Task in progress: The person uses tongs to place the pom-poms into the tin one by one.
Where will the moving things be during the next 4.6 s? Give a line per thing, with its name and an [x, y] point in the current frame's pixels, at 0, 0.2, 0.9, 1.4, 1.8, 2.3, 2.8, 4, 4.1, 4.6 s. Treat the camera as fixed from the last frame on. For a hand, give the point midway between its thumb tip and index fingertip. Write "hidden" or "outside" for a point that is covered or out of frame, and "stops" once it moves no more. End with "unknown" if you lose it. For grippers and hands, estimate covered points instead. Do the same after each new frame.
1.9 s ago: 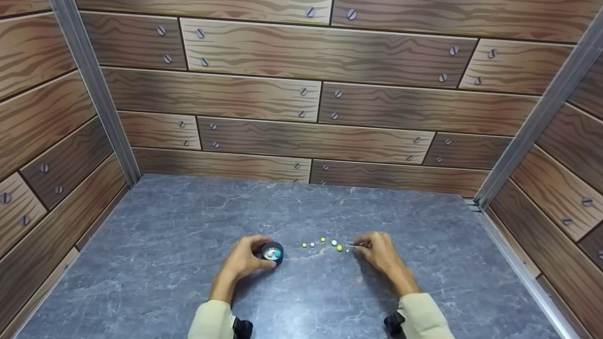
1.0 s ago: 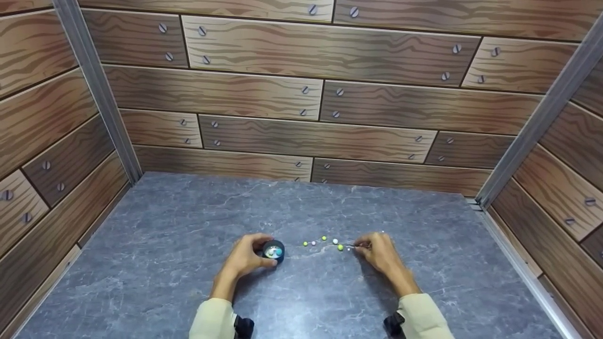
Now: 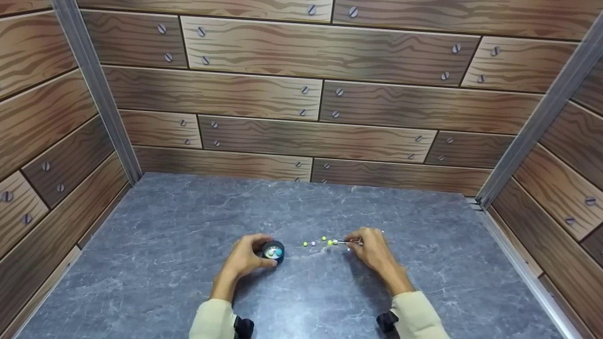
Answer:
metal tweezers (small tongs): [350, 242] [346, 242] [330, 241] [321, 243] [313, 245] [304, 247] [298, 249] [343, 236] [345, 237] [349, 239]
large yellow-green pom-pom: [330, 243] [326, 243] [310, 243] [302, 245] [294, 248] [285, 249] [279, 252] hidden hidden hidden
right hand: [354, 244] [350, 245] [335, 243] [327, 246] [319, 248] [310, 249] [305, 250] [349, 239] [352, 240] [357, 243]

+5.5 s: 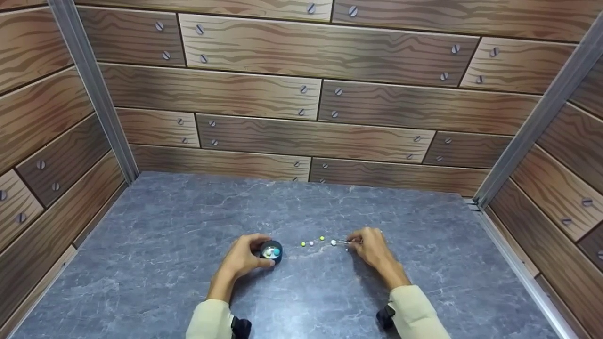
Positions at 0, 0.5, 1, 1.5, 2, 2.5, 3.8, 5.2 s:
metal tweezers (small tongs): [350, 242] [346, 239] [333, 240] [323, 241] [313, 242] [302, 245] [303, 244] [326, 242]
white pom-pom: [333, 242] [328, 240] [315, 241] [304, 242] [293, 243] [282, 247] hidden hidden
right hand: [356, 245] [352, 243] [341, 242] [329, 244] [319, 245] [309, 248] [310, 245] [335, 245]

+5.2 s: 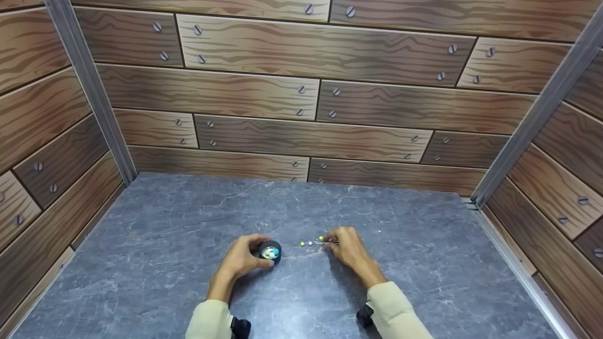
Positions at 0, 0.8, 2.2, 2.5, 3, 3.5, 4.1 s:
metal tweezers (small tongs): [325, 242] [324, 242] [303, 239] [297, 241] [291, 243] [290, 243] [322, 233]
small pale lilac pom-pom: [310, 243] [310, 243] [287, 240] [280, 242] [275, 245] hidden hidden
right hand: [334, 244] [332, 245] [311, 242] [305, 243] [300, 245] [299, 245] [328, 236]

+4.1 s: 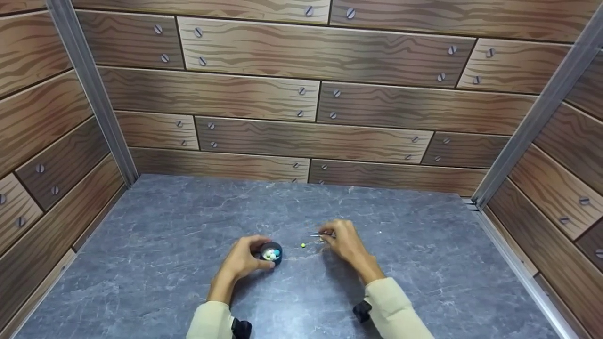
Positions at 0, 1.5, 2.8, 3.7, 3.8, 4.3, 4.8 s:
metal tweezers (small tongs): [323, 234] [335, 240] [317, 240] [294, 249] [293, 250] [288, 251] [301, 243]
small yellow-green pom-pom: [321, 239] [321, 239] [300, 242] [278, 251] [276, 252] [271, 254] hidden
right hand: [329, 237] [343, 243] [324, 244] [302, 251] [301, 252] [294, 253] [307, 245]

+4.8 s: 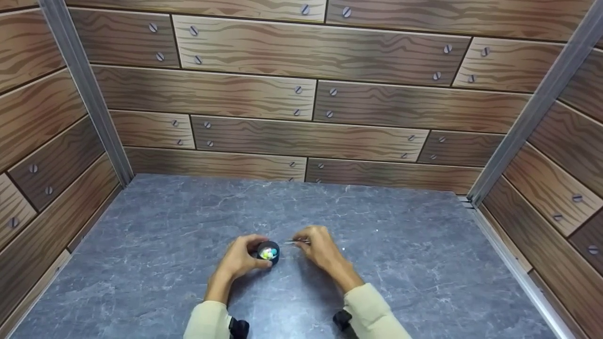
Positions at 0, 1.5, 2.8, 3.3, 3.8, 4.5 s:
metal tweezers (small tongs): [298, 242] [314, 242] [313, 243] [304, 241] [293, 245] [299, 243]
small yellow-green pom-pom: [300, 244] [300, 244] [299, 245] [287, 243] [276, 248] hidden
right hand: [304, 244] [323, 244] [323, 244] [312, 243] [302, 247] [306, 244]

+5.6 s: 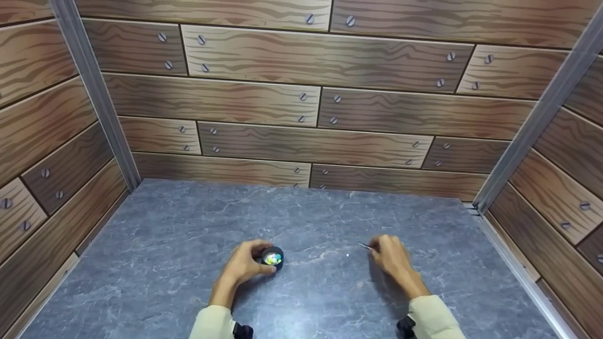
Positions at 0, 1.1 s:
right hand: [377, 251] [392, 257]

